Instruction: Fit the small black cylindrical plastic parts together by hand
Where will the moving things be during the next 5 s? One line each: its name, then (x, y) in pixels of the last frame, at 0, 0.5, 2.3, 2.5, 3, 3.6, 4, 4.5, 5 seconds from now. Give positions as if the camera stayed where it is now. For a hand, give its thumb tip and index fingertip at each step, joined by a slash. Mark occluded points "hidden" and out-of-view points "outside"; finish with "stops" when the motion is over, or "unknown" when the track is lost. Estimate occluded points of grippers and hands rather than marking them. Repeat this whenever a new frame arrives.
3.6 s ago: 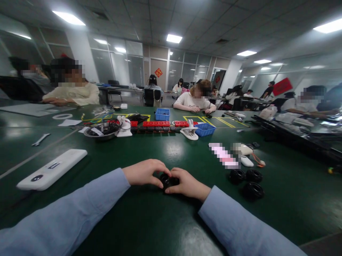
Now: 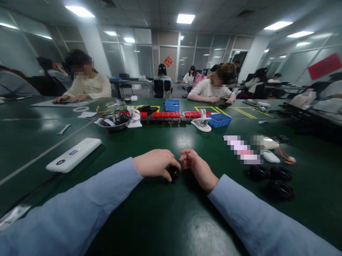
black cylindrical plastic part assembly: (173, 173) (175, 175) (177, 174) (179, 178) (178, 177) (178, 177) (180, 175) (178, 173) (180, 177)
left hand: (171, 182)/(179, 172) (172, 181)/(180, 172) (176, 184)/(183, 171) (171, 181)/(185, 171) (172, 181)/(184, 175) (177, 182)/(177, 172) (184, 180)/(169, 171) (189, 176)/(164, 169) (176, 178)/(186, 171)
right hand: (186, 154)/(180, 153) (175, 186)/(178, 179) (173, 187)/(176, 179) (176, 190)/(177, 181) (175, 189)/(177, 181) (174, 190)/(179, 181) (173, 189)/(180, 180) (173, 189)/(181, 180) (174, 189)/(174, 176)

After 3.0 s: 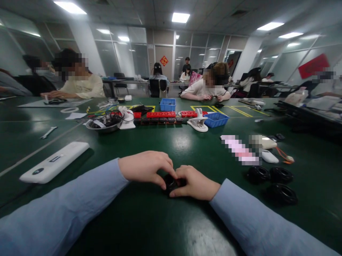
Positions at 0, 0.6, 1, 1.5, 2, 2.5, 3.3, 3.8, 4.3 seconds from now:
left hand: (166, 189)/(179, 182) (171, 191)/(172, 178) (179, 188)/(163, 177) (185, 183)/(158, 176) (170, 186)/(182, 178) (172, 190)/(175, 181) (168, 191)/(174, 179) (175, 192)/(164, 178) (185, 182)/(158, 176)

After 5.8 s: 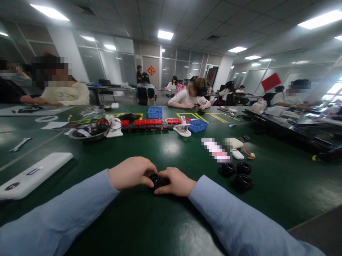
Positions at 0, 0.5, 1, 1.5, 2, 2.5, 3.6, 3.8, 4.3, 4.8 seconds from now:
left hand: (152, 184)/(156, 177) (159, 185)/(148, 177) (162, 174)/(144, 177) (148, 193)/(162, 187) (151, 192)/(161, 186) (153, 193)/(159, 184) (169, 178)/(146, 180) (161, 171)/(152, 171) (150, 188)/(162, 179) (153, 188)/(160, 178)
right hand: (154, 195)/(158, 185) (154, 195)/(161, 186) (155, 194)/(159, 186) (157, 202)/(158, 192) (157, 201)/(156, 190) (156, 202)/(155, 190) (156, 200)/(164, 192) (156, 200)/(160, 190) stops

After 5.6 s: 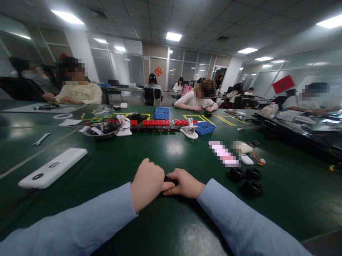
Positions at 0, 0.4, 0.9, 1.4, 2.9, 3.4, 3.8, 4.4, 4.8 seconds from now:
black cylindrical plastic part assembly: (168, 181) (167, 182) (167, 186) (167, 188) (166, 188) (167, 188) (167, 186) (168, 186) (169, 185)
left hand: (179, 184)/(157, 182) (176, 179)/(152, 180) (159, 195)/(166, 174) (159, 191)/(169, 187) (176, 183)/(155, 182) (170, 185)/(164, 176) (164, 196)/(171, 180) (167, 193)/(170, 183) (170, 190)/(161, 182)
right hand: (163, 196)/(171, 189) (163, 196)/(168, 188) (165, 199)/(167, 190) (165, 200)/(167, 191) (164, 200)/(169, 193) (164, 200)/(166, 191) (164, 200)/(167, 191) (165, 200)/(164, 189) (164, 200)/(170, 191)

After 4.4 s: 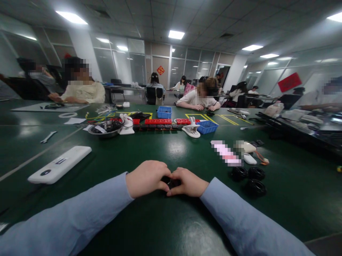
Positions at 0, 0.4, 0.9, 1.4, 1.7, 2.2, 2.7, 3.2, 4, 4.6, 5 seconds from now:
left hand: (169, 190)/(172, 180) (173, 188)/(163, 180) (184, 181)/(159, 180) (168, 176)/(169, 169) (161, 183)/(175, 181) (162, 185)/(174, 180) (163, 187)/(171, 181) (168, 189)/(166, 177) (175, 179)/(153, 176) (161, 187)/(169, 180) (162, 187)/(167, 180)
right hand: (167, 198)/(166, 186) (167, 197)/(173, 189) (167, 196)/(174, 189) (166, 196)/(170, 188) (167, 197)/(167, 187) (167, 197)/(167, 186) (167, 197)/(169, 188) (167, 197)/(168, 188) (166, 196)/(171, 189) (167, 197)/(165, 186) (166, 196)/(165, 187)

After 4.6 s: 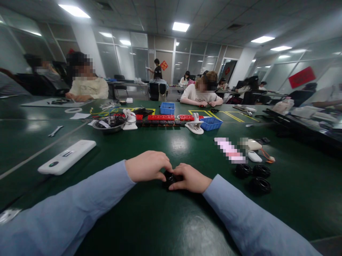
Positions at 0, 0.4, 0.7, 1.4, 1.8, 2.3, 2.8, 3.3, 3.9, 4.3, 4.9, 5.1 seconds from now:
left hand: (164, 182)/(171, 175) (165, 182)/(170, 175) (166, 182)/(169, 175) (177, 166)/(157, 166) (175, 171)/(173, 161) (167, 183)/(177, 173) (167, 181)/(173, 172) unknown
right hand: (169, 191)/(168, 180) (169, 191)/(168, 182) (169, 191)/(168, 182) (169, 188)/(172, 182) (170, 183)/(170, 178) (171, 188)/(172, 181) (171, 189)/(171, 181) (170, 189)/(170, 181) (169, 190)/(172, 182) (170, 189)/(174, 183) (166, 184)/(167, 177) (164, 188)/(166, 179)

